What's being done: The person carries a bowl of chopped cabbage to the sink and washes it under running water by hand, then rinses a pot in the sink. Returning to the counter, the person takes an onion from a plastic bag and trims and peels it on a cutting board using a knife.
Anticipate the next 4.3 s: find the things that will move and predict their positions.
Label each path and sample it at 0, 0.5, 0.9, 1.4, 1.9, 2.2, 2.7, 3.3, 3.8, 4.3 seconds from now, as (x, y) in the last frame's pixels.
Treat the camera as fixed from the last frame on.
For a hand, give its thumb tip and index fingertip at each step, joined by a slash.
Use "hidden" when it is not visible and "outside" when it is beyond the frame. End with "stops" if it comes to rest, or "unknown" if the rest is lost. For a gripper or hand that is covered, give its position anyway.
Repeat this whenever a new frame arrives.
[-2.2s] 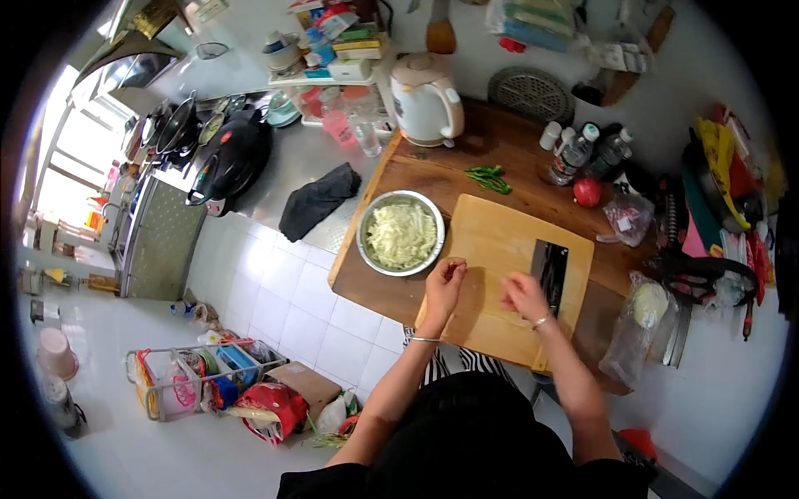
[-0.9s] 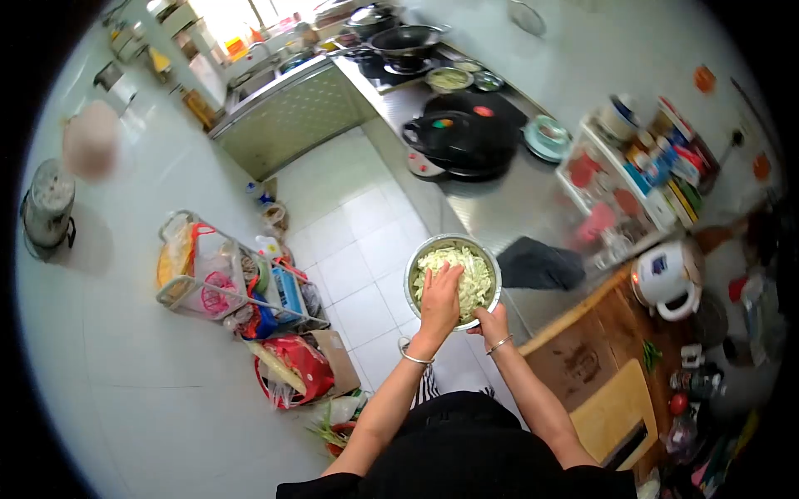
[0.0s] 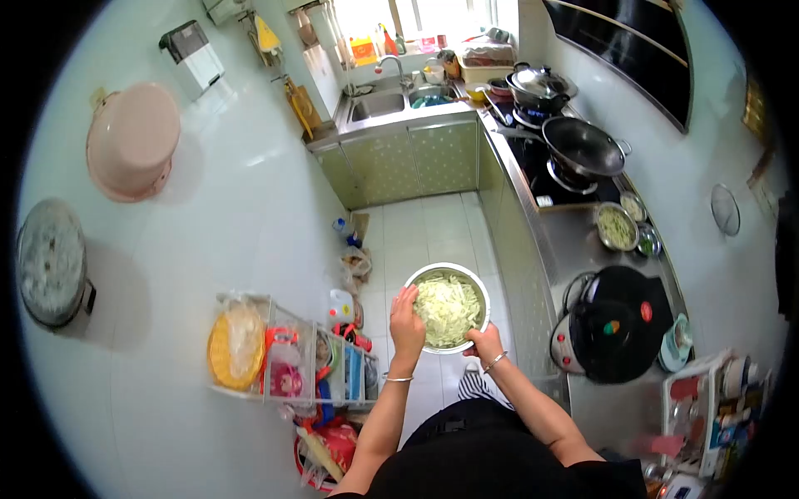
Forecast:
metal bowl of chopped cabbage: (446, 308) (422, 206) (399, 135) (390, 103) (379, 86) stops
left hand: (410, 310)/(416, 292) (404, 204)/(409, 195) (386, 134)/(390, 124) (376, 108)/(372, 108) (372, 93)/(375, 96) (370, 94)/(373, 97) (372, 91)/(375, 93) (372, 89)/(375, 91) (371, 89)/(374, 92) (369, 89)/(368, 91)
right hand: (467, 335)/(466, 324) (440, 229)/(441, 224) (416, 154)/(416, 154) (402, 109)/(403, 110) (390, 87)/(391, 88) (390, 80)/(392, 89) (410, 78)/(414, 88) (411, 82)/(412, 86) (410, 81)/(414, 93) (384, 85)/(385, 88)

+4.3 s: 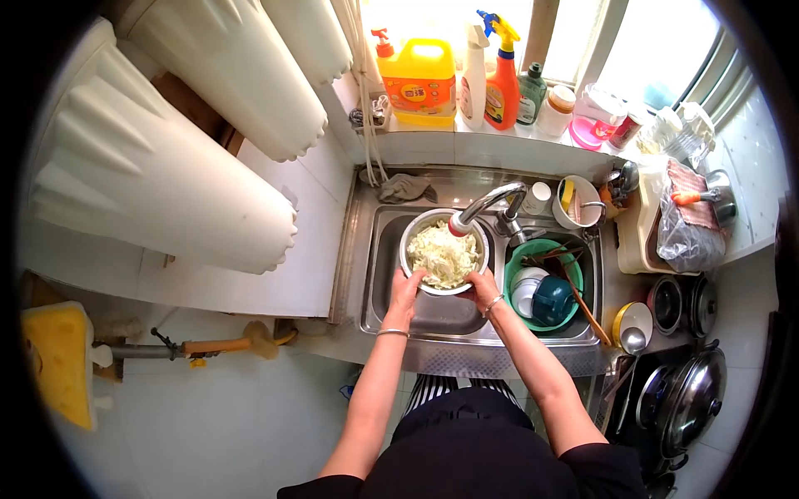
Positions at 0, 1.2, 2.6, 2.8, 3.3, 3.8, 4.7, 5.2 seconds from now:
metal bowl of chopped cabbage: (444, 252) (435, 270) (441, 256) (437, 255) (438, 250) (437, 264) (437, 259) (440, 257)
left hand: (423, 269)/(418, 257) (455, 276)/(440, 240) (438, 290)/(447, 244) (436, 278)/(448, 237) (445, 265)/(446, 227) (446, 274)/(450, 255) (447, 271)/(458, 252) (448, 280)/(452, 271)

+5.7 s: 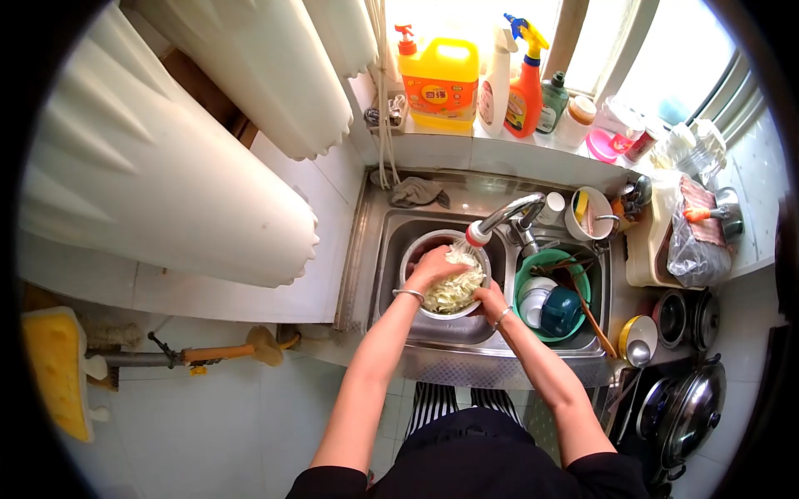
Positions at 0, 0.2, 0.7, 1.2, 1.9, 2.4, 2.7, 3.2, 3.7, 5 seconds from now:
left hand: (463, 268)/(455, 256) (462, 280)/(459, 257) (461, 272)/(446, 259) (466, 292)/(448, 252) (465, 298)/(463, 254) (459, 287)/(459, 264) (473, 287)/(465, 251) (462, 286)/(466, 263) (449, 287)/(465, 260) (462, 282)/(458, 256)

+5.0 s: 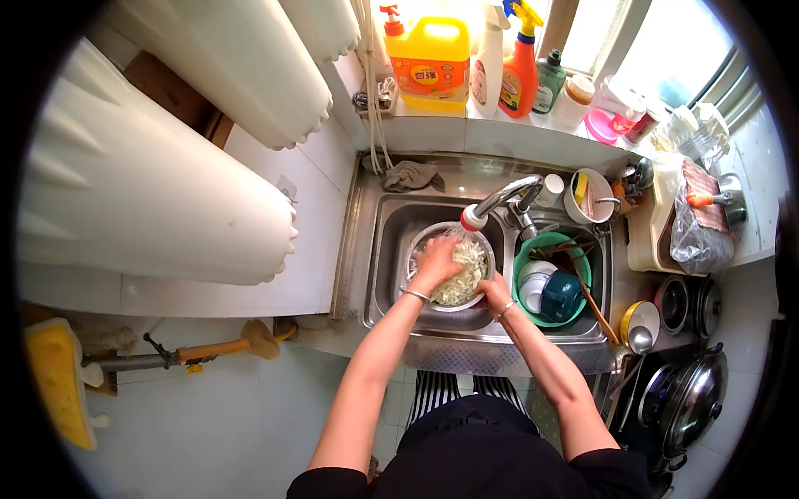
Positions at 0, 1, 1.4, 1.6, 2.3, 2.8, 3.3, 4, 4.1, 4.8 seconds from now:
metal bowl of chopped cabbage: (451, 266) (447, 265) (448, 262) (451, 259) (451, 255) (454, 261) (458, 278) (457, 296) (455, 297) (447, 302)
left hand: (459, 268)/(454, 241) (454, 269)/(456, 244) (464, 283)/(470, 261) (448, 286)/(464, 265) (407, 265)/(407, 244) (452, 251)/(437, 230) (457, 262)/(445, 243) (453, 281)/(442, 265) (451, 283)/(440, 267) (438, 285)/(430, 273)
right hand: (478, 288)/(474, 268) (475, 289)/(470, 268) (474, 286)/(469, 267) (479, 284)/(472, 264) (480, 279)/(474, 256) (481, 284)/(476, 264) (485, 298)/(481, 276) (485, 315)/(482, 291) (483, 315)/(480, 292) (472, 312)/(468, 287)

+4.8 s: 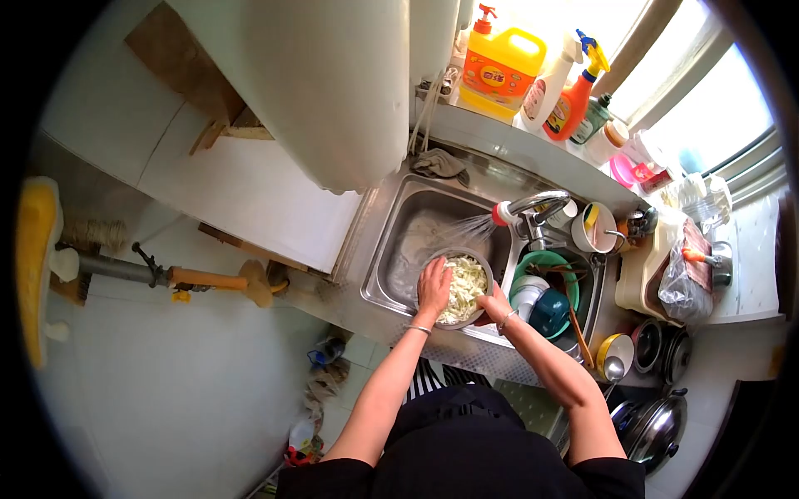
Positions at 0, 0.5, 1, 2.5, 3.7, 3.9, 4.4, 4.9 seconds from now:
metal bowl of chopped cabbage: (454, 288) (445, 283) (440, 274) (429, 271) (462, 238) (463, 240) (464, 236) (462, 247)
left hand: (449, 270)/(442, 258) (436, 267)/(431, 255) (424, 262)/(423, 250) (431, 255)/(415, 241) (474, 265)/(485, 223) (470, 256)/(479, 225) (466, 255)/(482, 230) (472, 249)/(479, 242)
right hand: (479, 302)/(477, 279) (468, 286)/(473, 261) (457, 275)/(467, 254) (457, 283)/(451, 277) (484, 264)/(481, 245) (486, 264)/(485, 244) (485, 262)/(485, 241) (483, 270)/(482, 251)

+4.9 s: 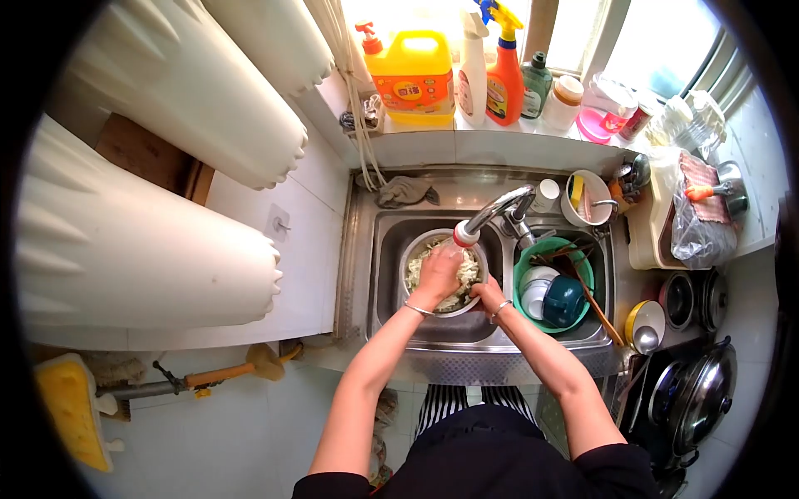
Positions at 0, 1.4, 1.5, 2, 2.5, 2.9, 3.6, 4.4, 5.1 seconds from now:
left hand: (452, 273)/(457, 263) (460, 295)/(467, 276) (444, 295)/(461, 280) (445, 289)/(460, 269) (459, 268)/(457, 257) (440, 278)/(437, 265) (457, 284)/(456, 264) (469, 284)/(459, 258) (439, 265)/(422, 248)

